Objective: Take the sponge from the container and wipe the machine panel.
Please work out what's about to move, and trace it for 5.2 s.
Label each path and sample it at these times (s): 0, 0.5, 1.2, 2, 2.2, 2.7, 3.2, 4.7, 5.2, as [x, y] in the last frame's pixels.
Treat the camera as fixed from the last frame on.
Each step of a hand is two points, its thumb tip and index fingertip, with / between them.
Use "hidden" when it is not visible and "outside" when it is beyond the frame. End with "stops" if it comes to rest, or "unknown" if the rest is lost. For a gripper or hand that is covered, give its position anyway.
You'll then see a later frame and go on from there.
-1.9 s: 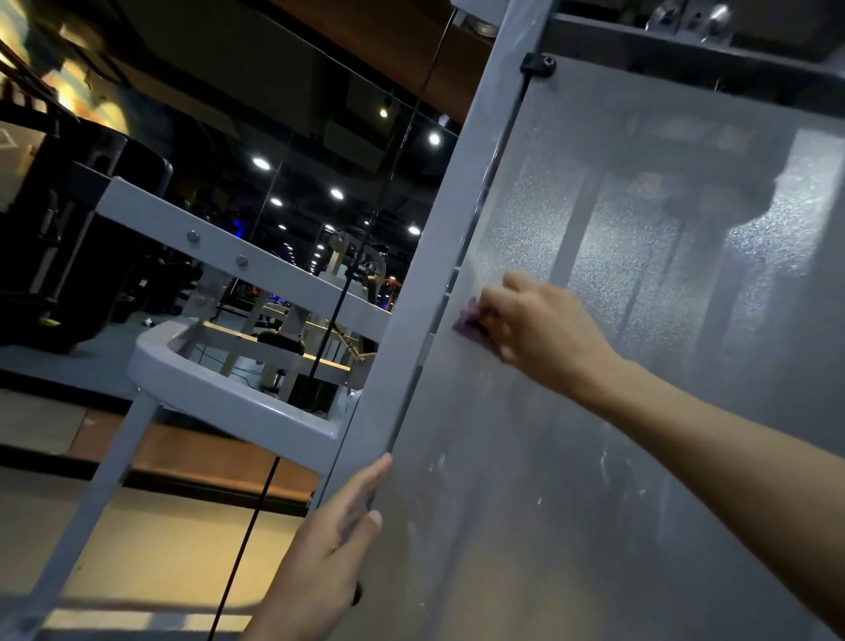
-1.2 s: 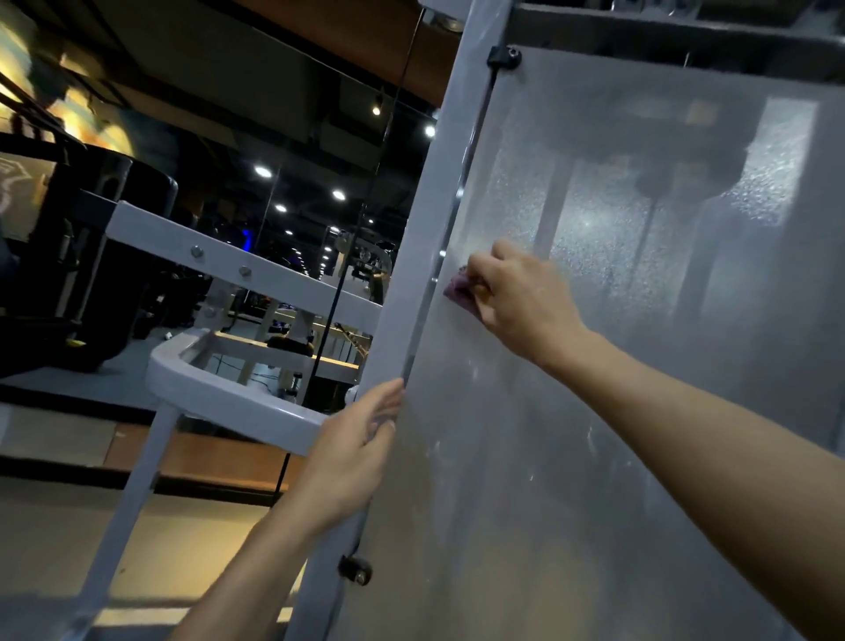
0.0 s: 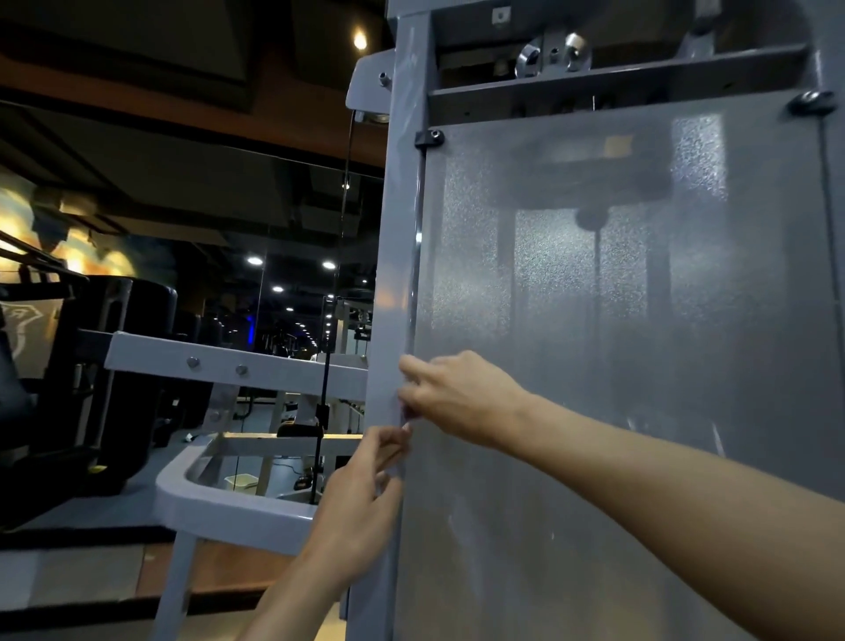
purple cleaning sponge: [408, 412] [426, 409] [414, 378] [410, 480] [444, 375] [419, 410] [420, 431] [484, 510] [502, 487]
left hand: [390, 474]/[411, 438] [392, 481]/[414, 439] [391, 516]/[409, 475] [387, 534]/[407, 492] [390, 533]/[410, 496] [394, 529]/[408, 488] [397, 533]/[413, 492] [446, 523]/[457, 449] [462, 519]/[474, 437]
right hand: [429, 402]/[430, 406] [441, 418]/[448, 410] [421, 380]/[433, 374] [438, 478]/[438, 483] [445, 380]/[464, 376] [433, 411]/[439, 404] [431, 431]/[439, 424] [489, 509]/[495, 510] [508, 476]/[517, 479]

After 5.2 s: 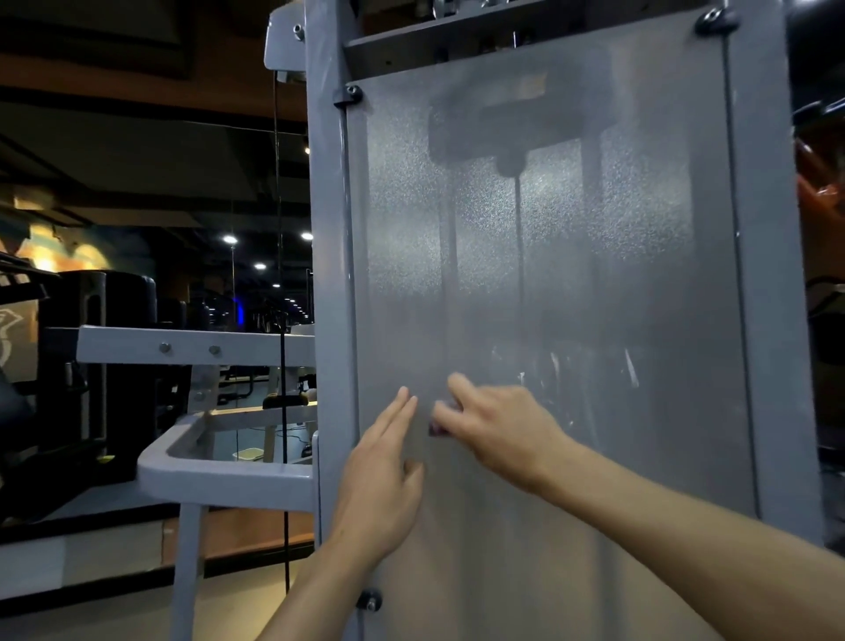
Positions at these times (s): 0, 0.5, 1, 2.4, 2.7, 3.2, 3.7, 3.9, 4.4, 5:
purple cleaning sponge: [438, 427] [452, 408] [471, 366] [498, 433] [502, 367] [524, 340] [541, 341] [538, 383] [542, 379] [571, 363]
left hand: [406, 459]/[413, 386] [408, 456]/[413, 384] [406, 462]/[415, 390] [414, 460]/[417, 387] [415, 460]/[418, 388] [414, 460]/[419, 388] [415, 464]/[421, 393] [415, 462]/[422, 391] [417, 463]/[425, 393] [511, 413]/[526, 341]
right hand: [442, 416]/[454, 419] [454, 397]/[467, 401] [472, 366]/[483, 365] [497, 423]/[509, 428] [504, 366]/[516, 369] [520, 338]/[539, 341] [535, 343]/[555, 343] [536, 389]/[548, 388] [545, 382]/[557, 383] [573, 361]/[581, 363]

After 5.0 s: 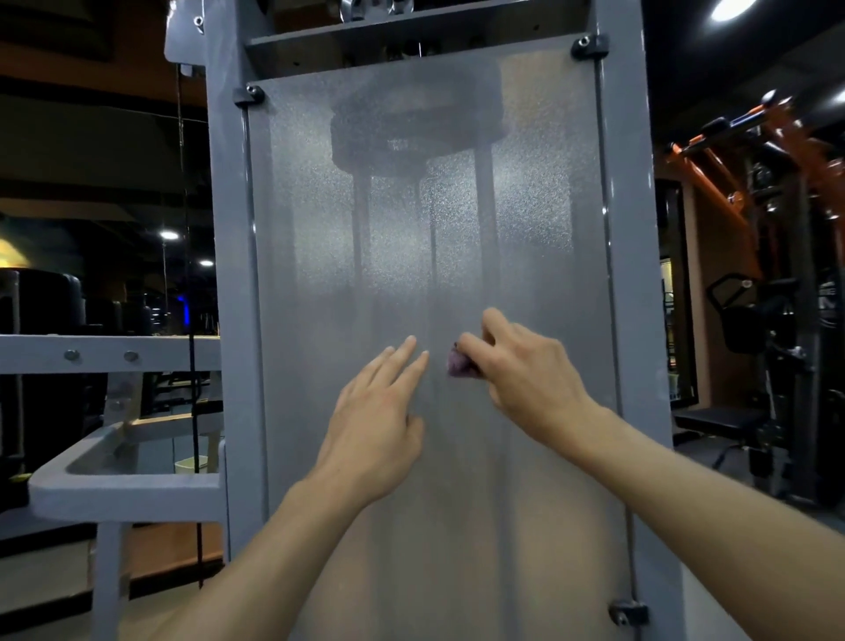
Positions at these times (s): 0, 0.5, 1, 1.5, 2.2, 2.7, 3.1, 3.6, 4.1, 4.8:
purple cleaning sponge: [462, 362] [485, 329] [498, 353] [514, 398] [531, 369] [535, 465] [563, 375] [569, 378] [577, 462] [582, 455]
left hand: [407, 411]/[422, 341] [411, 415]/[425, 346] [412, 416]/[426, 347] [411, 413]/[425, 347] [410, 417]/[425, 350] [412, 420]/[425, 349] [411, 423]/[425, 351] [410, 424]/[426, 354] [419, 453]/[428, 379] outside/[488, 570]
right hand: [464, 360]/[471, 362] [490, 336]/[493, 326] [492, 358]/[503, 348] [517, 394]/[525, 395] [533, 367]/[541, 369] [576, 476]/[549, 463] [588, 379]/[589, 373] [584, 376]/[595, 373] [589, 464]/[603, 460] [607, 459]/[612, 453]

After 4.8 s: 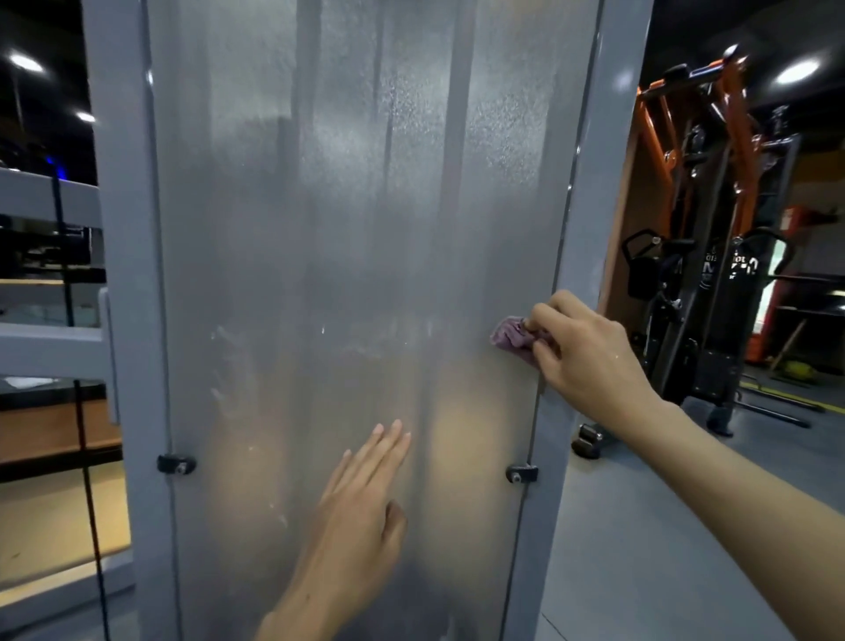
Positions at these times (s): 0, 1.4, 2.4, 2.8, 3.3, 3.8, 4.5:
purple cleaning sponge: [514, 336] [520, 446] [564, 465] [513, 473] [543, 486] [526, 480] [498, 485]
right hand: [536, 339]/[541, 335] [539, 449]/[544, 450] [562, 462]/[548, 458] [509, 474]/[507, 483] [554, 472]/[544, 477] [522, 473]/[517, 481] [496, 487]/[489, 490]

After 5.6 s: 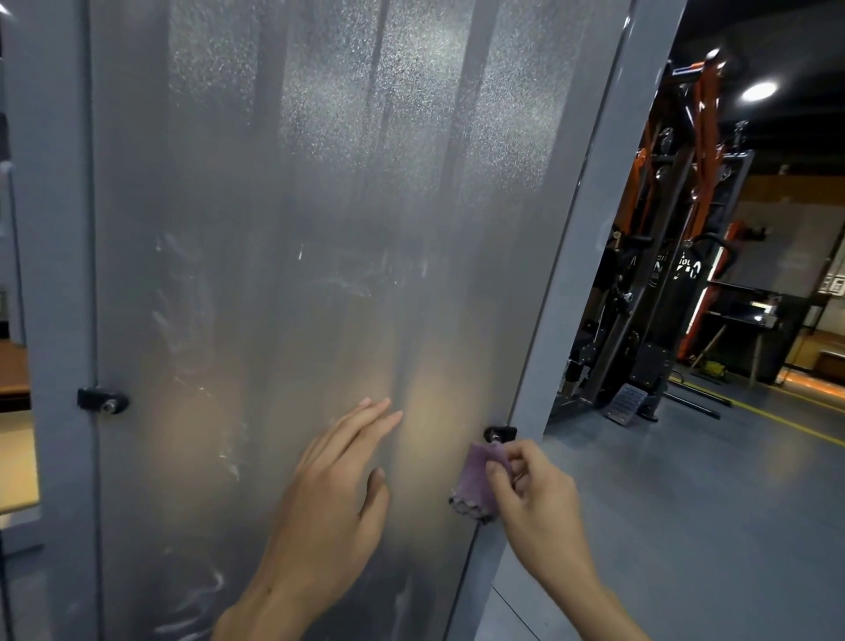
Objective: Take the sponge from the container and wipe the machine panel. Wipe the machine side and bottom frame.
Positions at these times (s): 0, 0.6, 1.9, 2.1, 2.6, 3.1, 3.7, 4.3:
purple cleaning sponge: [479, 481] [413, 515] [377, 566] [387, 560] [378, 552] [519, 331] [459, 259] [453, 281]
left hand: [374, 475]/[401, 414] [380, 490]/[389, 486] [378, 521]/[383, 526] [386, 543]/[375, 556] [367, 540]/[383, 541] [351, 471]/[386, 423] [337, 450]/[362, 391] [332, 453]/[355, 397]
right hand: [494, 466]/[493, 469] [428, 490]/[425, 503] [381, 542]/[367, 525] [394, 534]/[382, 530] [385, 577]/[382, 530] [521, 344]/[520, 320] [482, 276]/[474, 269] [467, 284]/[457, 293]

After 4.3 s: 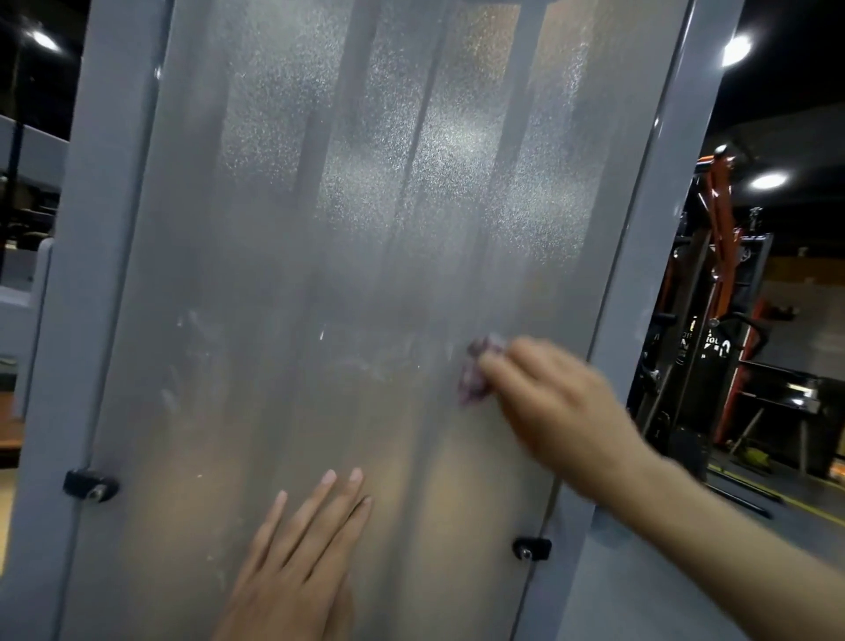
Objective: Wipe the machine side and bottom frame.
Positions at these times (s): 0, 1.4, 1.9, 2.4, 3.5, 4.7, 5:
purple cleaning sponge: [481, 369] [478, 309] [462, 328] [464, 318] [504, 458] [460, 353] [393, 438]
left hand: [335, 565]/[366, 495] [333, 567]/[371, 496] [333, 574]/[371, 500] [332, 576]/[372, 508] [331, 599]/[376, 538] [335, 595]/[375, 542] [334, 589]/[375, 531]
right hand: [497, 374]/[484, 381] [490, 304]/[490, 291] [479, 329]/[481, 321] [486, 324]/[481, 314] [530, 438]/[527, 450] [491, 356]/[476, 341] [411, 418]/[415, 430]

